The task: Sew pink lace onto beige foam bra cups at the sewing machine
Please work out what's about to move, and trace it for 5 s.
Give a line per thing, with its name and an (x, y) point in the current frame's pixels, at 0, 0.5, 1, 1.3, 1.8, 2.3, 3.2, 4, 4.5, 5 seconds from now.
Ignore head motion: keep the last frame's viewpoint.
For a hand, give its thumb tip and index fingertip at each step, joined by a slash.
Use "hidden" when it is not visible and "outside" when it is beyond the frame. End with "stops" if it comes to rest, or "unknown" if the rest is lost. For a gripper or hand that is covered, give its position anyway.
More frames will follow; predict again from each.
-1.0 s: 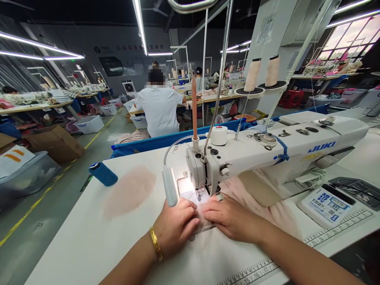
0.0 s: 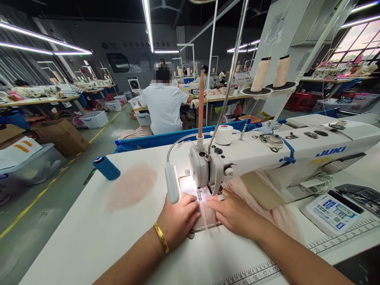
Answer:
sheer pink lace piece: (203, 209) (205, 215) (203, 208) (202, 207) (203, 211) (202, 208) (193, 200) (176, 249) (189, 247) (194, 232)
left hand: (194, 210)/(199, 209) (200, 223)/(204, 225) (195, 211)/(200, 216) (203, 222)/(201, 211) (198, 212)/(202, 220) (193, 210)/(200, 216) (190, 206)/(189, 192) (164, 231)/(166, 232) (184, 226)/(182, 223) (192, 214)/(188, 213)
right hand: (219, 208)/(207, 209) (217, 216)/(210, 221) (218, 212)/(206, 211) (211, 210)/(209, 216) (210, 213)/(212, 221) (214, 211)/(207, 214) (211, 205)/(202, 200) (200, 256)/(185, 255) (200, 232)/(194, 240) (201, 225)/(207, 228)

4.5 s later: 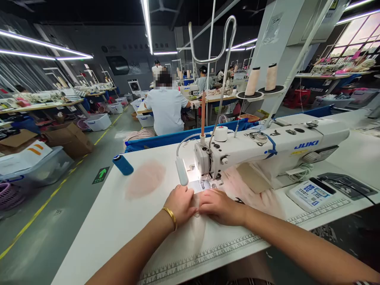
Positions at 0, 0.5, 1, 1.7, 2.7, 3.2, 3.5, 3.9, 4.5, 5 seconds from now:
sheer pink lace piece: (196, 220) (200, 209) (201, 205) (201, 202) (203, 203) (203, 205) (206, 213) (207, 210) (205, 207) (205, 201)
left hand: (191, 206)/(190, 204) (197, 197)/(194, 196) (199, 194)/(197, 194) (203, 192)/(202, 198) (204, 193)/(200, 198) (204, 195)/(200, 192) (201, 196)/(202, 190) (200, 196)/(204, 200) (201, 194)/(199, 193) (202, 192)/(200, 198)
right hand: (204, 209)/(199, 215) (204, 204)/(209, 206) (201, 200)/(207, 198) (204, 197)/(207, 195) (208, 192)/(209, 197) (207, 192)/(209, 197) (209, 194)/(209, 197) (208, 192)/(207, 196) (208, 192)/(206, 193) (206, 193)/(204, 192)

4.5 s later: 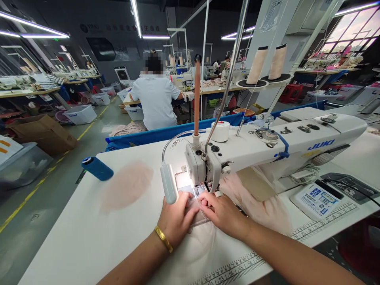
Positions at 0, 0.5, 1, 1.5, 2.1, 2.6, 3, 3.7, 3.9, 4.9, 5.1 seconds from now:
sheer pink lace piece: (199, 223) (199, 217) (199, 217) (199, 217) (200, 217) (200, 217) (200, 220) (203, 228) (204, 226) (199, 208) (199, 208)
left hand: (194, 206)/(192, 205) (196, 206)/(193, 213) (196, 206)/(196, 208) (195, 205)/(198, 207) (198, 205)/(202, 209) (197, 206)/(199, 210) (202, 208)/(197, 212) (193, 207)/(197, 211) (195, 209)/(200, 213) (191, 200)/(196, 201) (191, 200)/(196, 202)

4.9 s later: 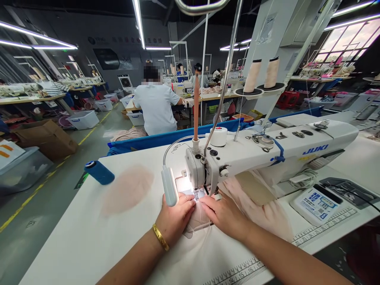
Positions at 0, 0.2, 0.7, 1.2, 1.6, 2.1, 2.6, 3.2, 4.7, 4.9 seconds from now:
sheer pink lace piece: (199, 212) (199, 213) (201, 212) (198, 205) (197, 205) (201, 212) (200, 208) (199, 205) (206, 208) (202, 210)
left hand: (191, 204)/(196, 205) (191, 204)/(196, 206) (206, 242)/(198, 218) (190, 210)/(196, 208) (194, 205)/(195, 215) (195, 219)/(202, 227) (190, 211)/(198, 215) (191, 207)/(198, 210) (196, 221)/(200, 218) (198, 224)/(201, 223)
right hand: (205, 203)/(203, 207) (206, 203)/(203, 207) (211, 214)/(205, 218) (205, 200)/(202, 205) (205, 201)/(204, 208) (212, 217)/(217, 224) (212, 212)/(208, 217) (212, 208)/(203, 212) (219, 202)/(216, 210) (211, 211)/(205, 217)

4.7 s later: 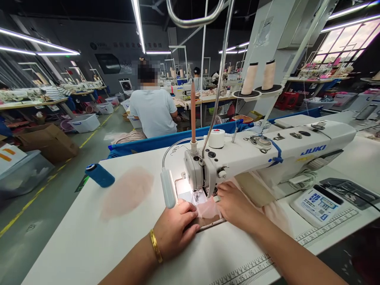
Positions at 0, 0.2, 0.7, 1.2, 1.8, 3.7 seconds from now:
sheer pink lace piece: (206, 210) (202, 212) (201, 214) (198, 207) (199, 201) (121, 271)
left hand: (196, 223)/(199, 221) (198, 226)/(201, 225) (195, 223)/(200, 223) (192, 212)/(197, 214) (195, 207)/(198, 213) (125, 235)/(127, 232)
right hand: (219, 204)/(216, 212) (211, 212)/(205, 219) (211, 214)/(204, 222) (207, 213)/(202, 213) (205, 210)/(207, 219) (148, 255)/(137, 221)

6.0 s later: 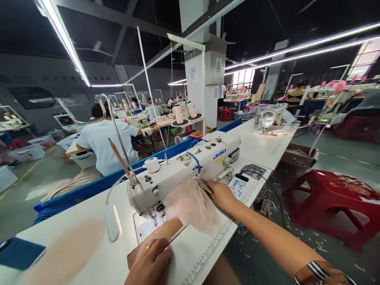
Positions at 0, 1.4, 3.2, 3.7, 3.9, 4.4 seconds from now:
bunch of pale pink fabric: (191, 206) (195, 197) hidden hidden hidden (191, 216)
left hand: (168, 253)/(175, 256) (169, 269)/(176, 263) unknown
right hand: (213, 189)/(209, 190) (169, 216)/(170, 219) unknown

